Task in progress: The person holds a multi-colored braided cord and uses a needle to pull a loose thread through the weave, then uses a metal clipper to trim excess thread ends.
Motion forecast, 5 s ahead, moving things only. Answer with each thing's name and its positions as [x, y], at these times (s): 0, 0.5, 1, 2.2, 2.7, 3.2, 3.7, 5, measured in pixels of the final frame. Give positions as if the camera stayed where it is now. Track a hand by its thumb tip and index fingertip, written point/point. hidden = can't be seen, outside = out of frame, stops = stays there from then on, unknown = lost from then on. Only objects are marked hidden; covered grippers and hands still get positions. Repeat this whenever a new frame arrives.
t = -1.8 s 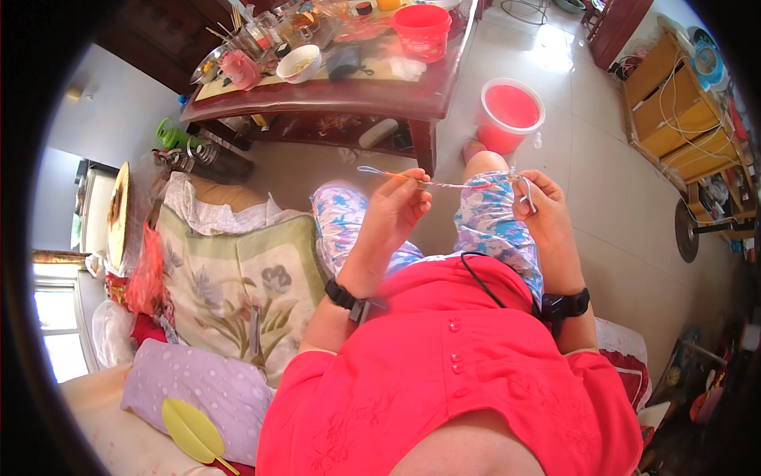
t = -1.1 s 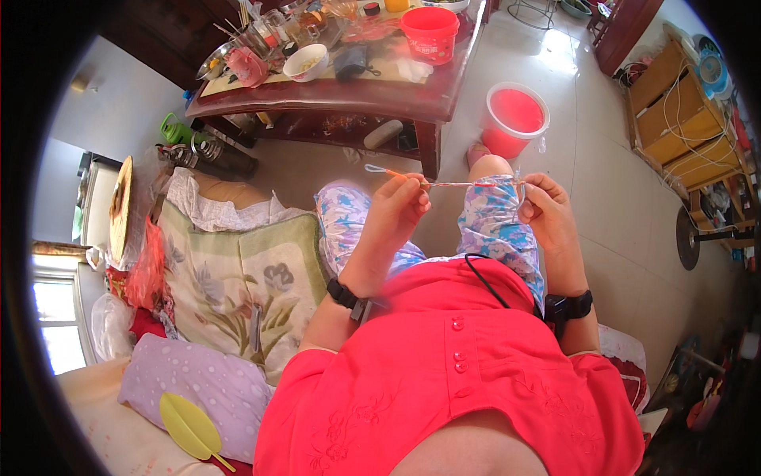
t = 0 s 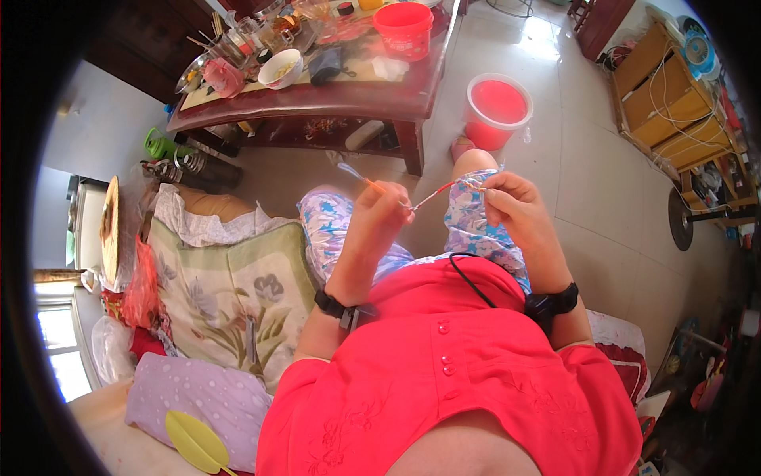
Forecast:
multi-colored braided cord: [430, 196] [439, 213] [437, 216] [434, 239] [448, 209] [441, 202] [434, 196] [431, 189]
thin metal needle: hidden hidden hidden hidden [478, 155] [498, 149] hidden hidden
left hand: [395, 196]/[396, 201] [423, 209]/[426, 206] [441, 211]/[447, 205] [431, 211]/[439, 218] [437, 218]/[446, 224] [406, 224]/[409, 236] [367, 229]/[370, 242] [353, 216]/[360, 221]
right hand: [491, 190]/[486, 188] [473, 197]/[468, 195] [457, 210]/[451, 216] [512, 159]/[503, 165] [474, 183]/[468, 179] [507, 162]/[502, 161] [519, 156]/[511, 155] [523, 163]/[516, 161]

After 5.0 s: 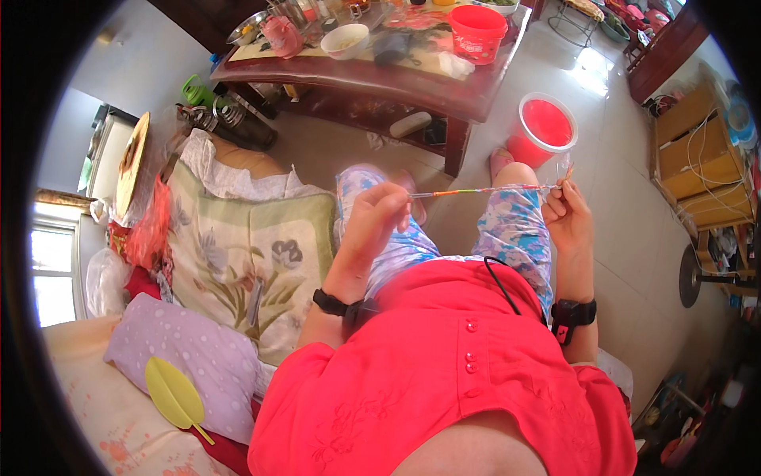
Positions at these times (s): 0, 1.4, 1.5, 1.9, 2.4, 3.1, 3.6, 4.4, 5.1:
multi-colored braided cord: [482, 189] [549, 189] [547, 187] [518, 177] [507, 203] [485, 223] [487, 215] [489, 205] [496, 178]
left hand: [402, 197]/[407, 205] [424, 190]/[431, 176] [437, 191]/[444, 176] [509, 183]/[517, 181] [505, 190]/[512, 191] [482, 202]/[487, 210] [489, 207]/[494, 215] [486, 205]/[495, 215] [428, 193]/[430, 194]
right hand: [568, 186]/[562, 183] [545, 193]/[543, 183] [542, 191]/[541, 181] [527, 181]/[531, 149] [511, 183]/[504, 179] [518, 189]/[518, 190] [502, 194]/[501, 192] [504, 190]/[501, 182] [580, 169]/[575, 166]

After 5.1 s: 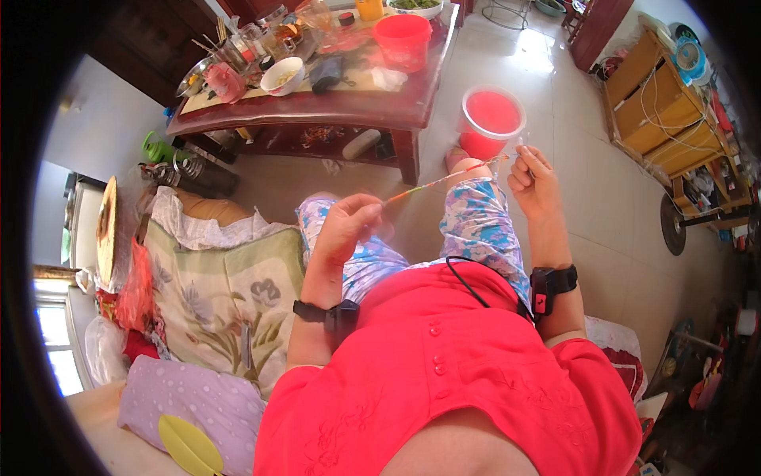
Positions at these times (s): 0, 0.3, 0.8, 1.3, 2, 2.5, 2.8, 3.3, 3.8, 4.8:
multi-colored braided cord: [442, 180] [440, 177] [433, 174] [420, 180] [412, 164] [428, 183] [418, 182] [469, 174] [457, 189] [436, 188]
left hand: [379, 208]/[382, 209] [370, 206]/[373, 203] [352, 199]/[355, 197] [339, 194]/[338, 186] [332, 155]/[329, 145] [339, 186]/[340, 170] [319, 191]/[318, 176] [442, 206]/[440, 176] [439, 201]/[446, 202] [434, 195]/[433, 191]
right hand: [526, 150]/[520, 149] [529, 152]/[522, 150] [525, 155]/[517, 154] [515, 167]/[512, 162] [490, 187]/[487, 183] [502, 174]/[501, 171] [502, 169]/[502, 166] [477, 170]/[472, 169] [486, 162]/[484, 165] [454, 192]/[450, 184]

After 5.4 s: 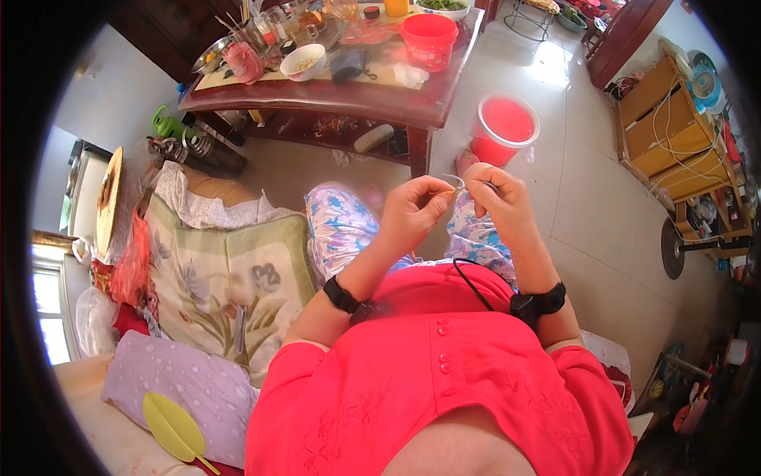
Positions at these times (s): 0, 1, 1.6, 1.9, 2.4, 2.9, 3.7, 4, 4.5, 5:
multi-colored braided cord: [449, 190] [454, 201] [452, 214] [454, 202] [451, 212] [445, 196] [438, 201] [435, 197] [460, 204] [458, 207]
left hand: [449, 199]/[450, 192] [448, 197]/[449, 183] [441, 196]/[442, 190] [445, 197]/[448, 193] [445, 197]/[446, 197] [428, 178]/[435, 178] [430, 182]/[433, 182] [423, 179]/[429, 187] [458, 204]/[454, 206] [451, 207]/[451, 210]
right hand: [472, 189]/[470, 192] [470, 192]/[470, 191] [465, 197]/[466, 196] [466, 198]/[466, 197] [463, 202]/[464, 199] [464, 200]/[462, 197] [457, 202]/[456, 204] [461, 197]/[459, 197] [470, 194]/[471, 186] [482, 187]/[480, 177]

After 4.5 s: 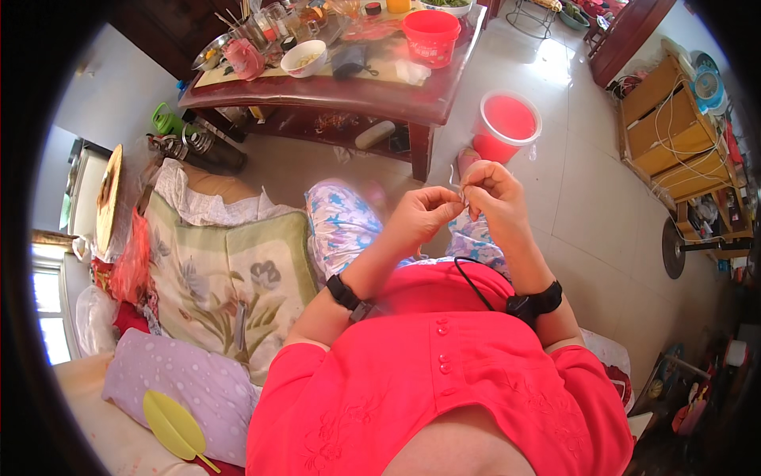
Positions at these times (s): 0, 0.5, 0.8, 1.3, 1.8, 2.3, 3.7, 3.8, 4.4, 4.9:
multi-colored braided cord: [461, 202] [459, 205] [444, 197] [443, 187] [441, 187] [443, 193] [449, 201] [434, 196] [434, 191] [449, 200]
left hand: [459, 202]/[455, 204] [453, 205]/[452, 208] [446, 196]/[445, 199] [434, 182]/[435, 184] [437, 181]/[441, 190] [442, 197]/[448, 203] [443, 207]/[443, 206] [427, 199]/[428, 198] [436, 197]/[436, 195] [440, 205]/[441, 203]
right hand: [471, 191]/[473, 184] [484, 185]/[482, 174] [479, 181]/[476, 179] [471, 191]/[465, 188] [462, 198]/[455, 174] [469, 197]/[468, 195] [470, 192]/[471, 191] [497, 177]/[498, 176] [452, 203]/[448, 196] [459, 193]/[453, 192]

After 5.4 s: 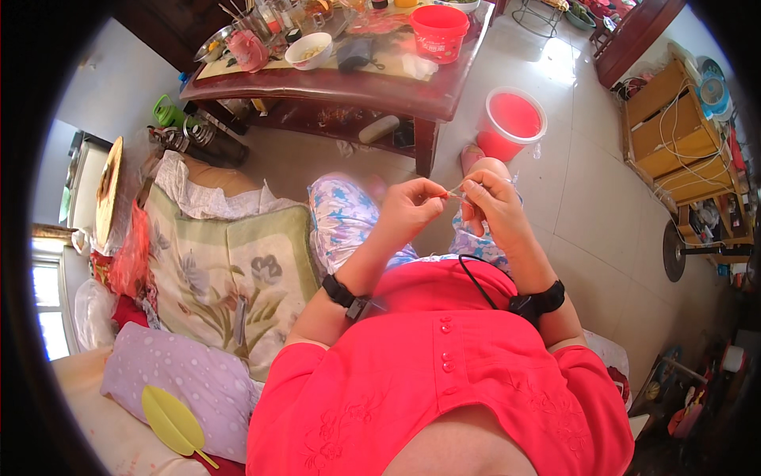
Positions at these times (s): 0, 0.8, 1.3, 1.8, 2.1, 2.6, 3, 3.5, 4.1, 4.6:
multi-colored braided cord: [453, 193] [444, 180] [450, 188] [444, 185] [448, 179] [456, 188] [455, 185] [455, 200] [457, 186] [434, 191]
left hand: [444, 203]/[447, 197] [422, 182]/[429, 188] [439, 191]/[447, 198] [420, 180]/[428, 185] [432, 193]/[434, 181] [444, 196]/[447, 195] [441, 196]/[440, 198] [452, 200]/[452, 197] [449, 199]/[454, 199] [430, 180]/[439, 185]
right hand: [470, 181]/[463, 190] [519, 160]/[512, 163] [466, 194]/[461, 191] [473, 184]/[473, 190] [479, 179]/[476, 188] [475, 190]/[474, 183] [484, 182]/[486, 174] [459, 191]/[458, 198] [483, 180]/[479, 181] [485, 186]/[483, 187]

